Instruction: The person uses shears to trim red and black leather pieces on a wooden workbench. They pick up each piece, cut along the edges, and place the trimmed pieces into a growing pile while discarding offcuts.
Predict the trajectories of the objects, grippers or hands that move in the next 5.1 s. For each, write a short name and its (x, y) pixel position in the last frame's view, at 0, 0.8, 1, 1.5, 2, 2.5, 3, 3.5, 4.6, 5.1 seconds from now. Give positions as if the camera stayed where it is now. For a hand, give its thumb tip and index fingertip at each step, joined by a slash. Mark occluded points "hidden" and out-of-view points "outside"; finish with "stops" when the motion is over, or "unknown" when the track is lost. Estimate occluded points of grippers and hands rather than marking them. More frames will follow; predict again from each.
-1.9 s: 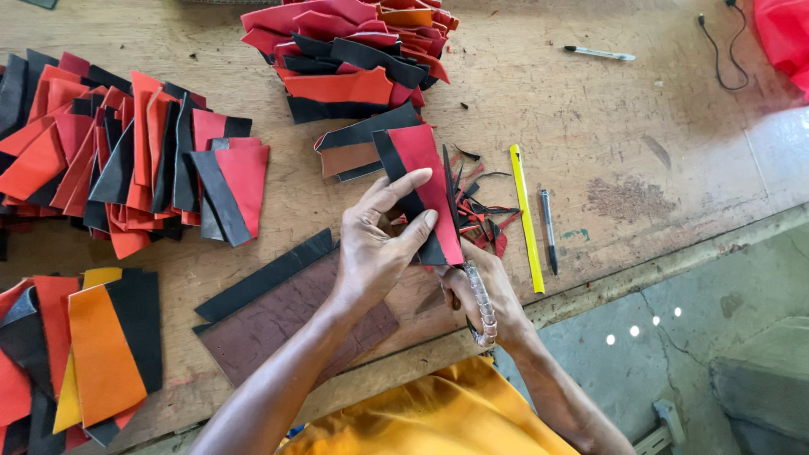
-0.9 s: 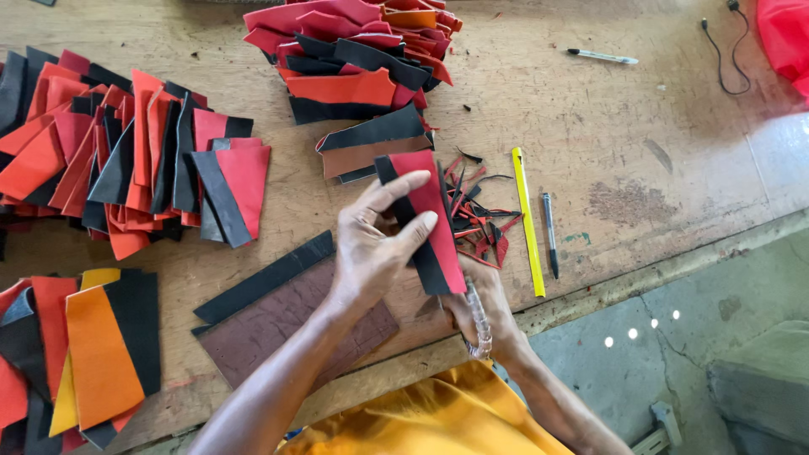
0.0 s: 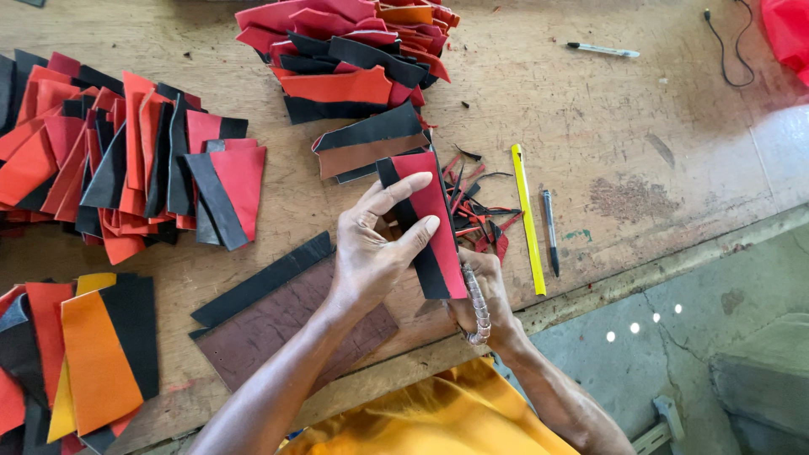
shears with wrapped handle: (460, 257) (471, 250) (470, 248) (472, 256) (471, 253) (481, 256) (486, 284) (476, 286) (471, 283) (468, 279)
red and black leather piece: (425, 224) (412, 199) (380, 185) (212, 139) (242, 182) stops
brown and black leather piece: (368, 140) (368, 140) (368, 140) (368, 140) (399, 143) (434, 160) (402, 207) (410, 234) (403, 234) (402, 235)
left hand: (436, 221)/(429, 178) (419, 221)/(421, 205) (407, 204)/(388, 180) (239, 192)/(230, 149) (360, 175)/(374, 130) (393, 182)/(417, 145) (421, 211)/(425, 196) (431, 224)/(436, 216) stops
right hand: (439, 275)/(430, 272) (452, 266)/(459, 275) (453, 271)/(457, 276) (454, 285)/(457, 287) (455, 279)/(460, 289) (460, 281)/(464, 286) (485, 328)/(483, 320) (475, 326)/(473, 328) (470, 321)/(474, 320) (467, 313)/(471, 313)

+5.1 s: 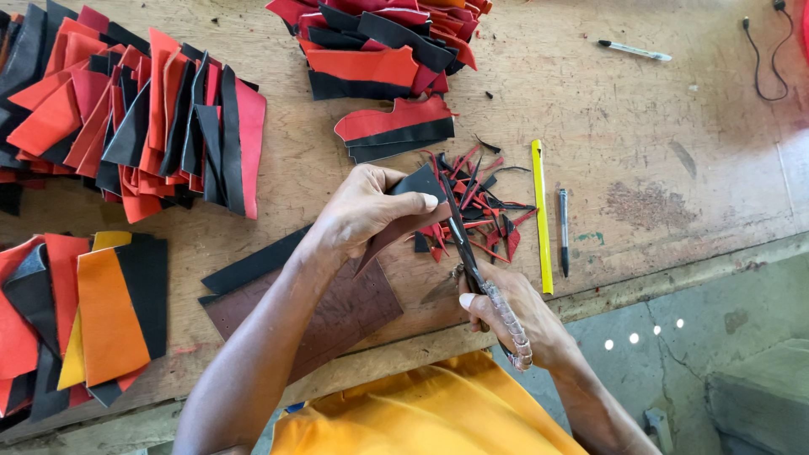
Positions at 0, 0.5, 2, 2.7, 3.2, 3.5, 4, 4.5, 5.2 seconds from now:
shears with wrapped handle: (469, 263) (468, 261) (466, 264) (473, 261) (472, 267) (474, 271) (494, 251) (481, 258) (463, 249)
brown and black leather piece: (404, 211) (408, 212) (409, 214) (419, 229) (419, 234) (426, 249) (430, 142) (409, 124) (402, 134)
left hand: (432, 204)/(436, 201) (435, 205)/(440, 202) (437, 198)/(444, 200) (451, 217)/(458, 218) (451, 223)/(458, 224) (460, 241)/(465, 244) (397, 153)/(393, 139) (426, 170)/(414, 141) (429, 180)/(411, 138)
right hand: (465, 297)/(469, 298) (464, 294)/(467, 297) (460, 296)/(468, 311) (467, 289)/(465, 297) (464, 293)/(467, 305) (469, 291)/(468, 303) (478, 274)/(478, 282) (472, 294)/(470, 294) (453, 280)/(451, 275)

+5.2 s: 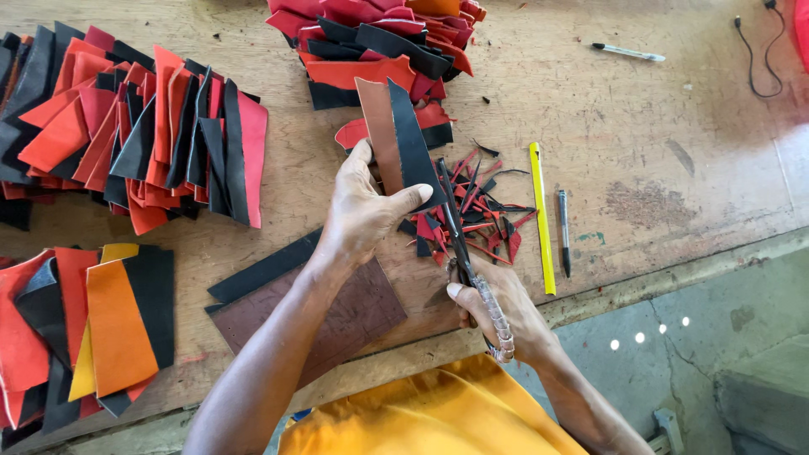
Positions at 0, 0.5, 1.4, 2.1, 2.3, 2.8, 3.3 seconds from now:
shears with wrapped handle: (463, 257) (461, 256) (461, 257) (480, 252) (480, 252) (471, 258) (462, 247)
brown and black leather piece: (399, 145) (398, 147) (399, 149) (410, 151) (411, 178) (428, 207) (428, 211)
left hand: (428, 190)/(408, 148) (429, 191)/(407, 147) (431, 193)/(409, 147) (431, 194)/(373, 107) (426, 176)/(419, 148) (430, 178)/(434, 169) (432, 176)/(438, 168)
right hand: (453, 287)/(451, 282) (451, 285)/(451, 280) (450, 280)/(452, 295) (467, 277)/(466, 287) (465, 279)/(466, 285) (459, 285)/(458, 282) (443, 266)/(440, 259)

